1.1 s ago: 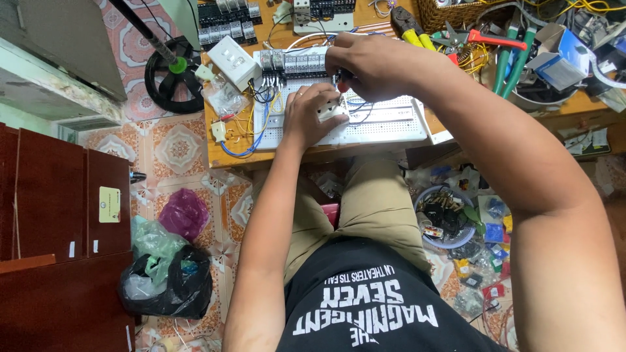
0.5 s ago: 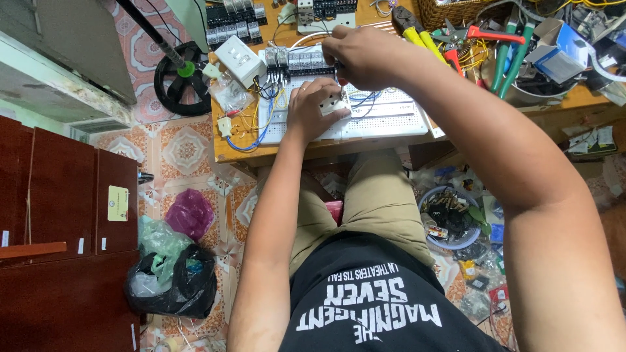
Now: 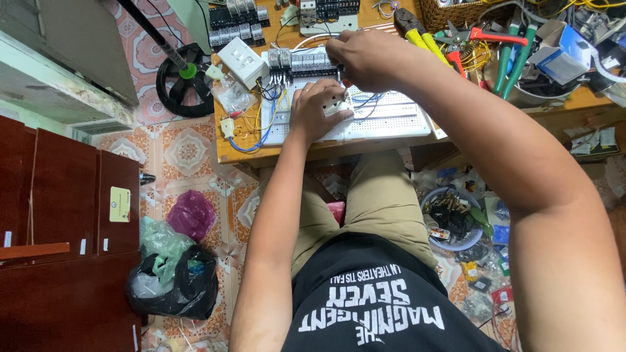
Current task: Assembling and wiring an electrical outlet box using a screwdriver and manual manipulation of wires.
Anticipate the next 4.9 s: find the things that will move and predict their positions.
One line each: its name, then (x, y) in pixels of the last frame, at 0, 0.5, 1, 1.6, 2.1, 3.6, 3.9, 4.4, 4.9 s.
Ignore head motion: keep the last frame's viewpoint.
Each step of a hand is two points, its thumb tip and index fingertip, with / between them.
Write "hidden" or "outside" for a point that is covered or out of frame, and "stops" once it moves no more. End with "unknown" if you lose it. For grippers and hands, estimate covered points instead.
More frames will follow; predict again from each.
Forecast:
right hand: (342, 71)/(343, 51) (341, 76)/(340, 56) (339, 74)/(340, 54) (330, 74)/(341, 54) (332, 71)/(342, 58) stops

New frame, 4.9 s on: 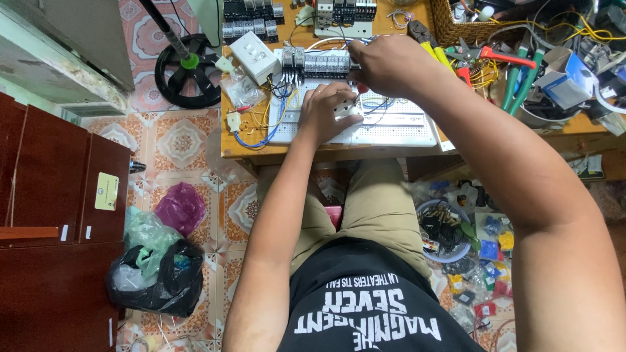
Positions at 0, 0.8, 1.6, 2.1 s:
right hand: (351, 75)/(362, 61) (360, 79)/(357, 60) (362, 86)/(358, 64) (364, 85)/(360, 66)

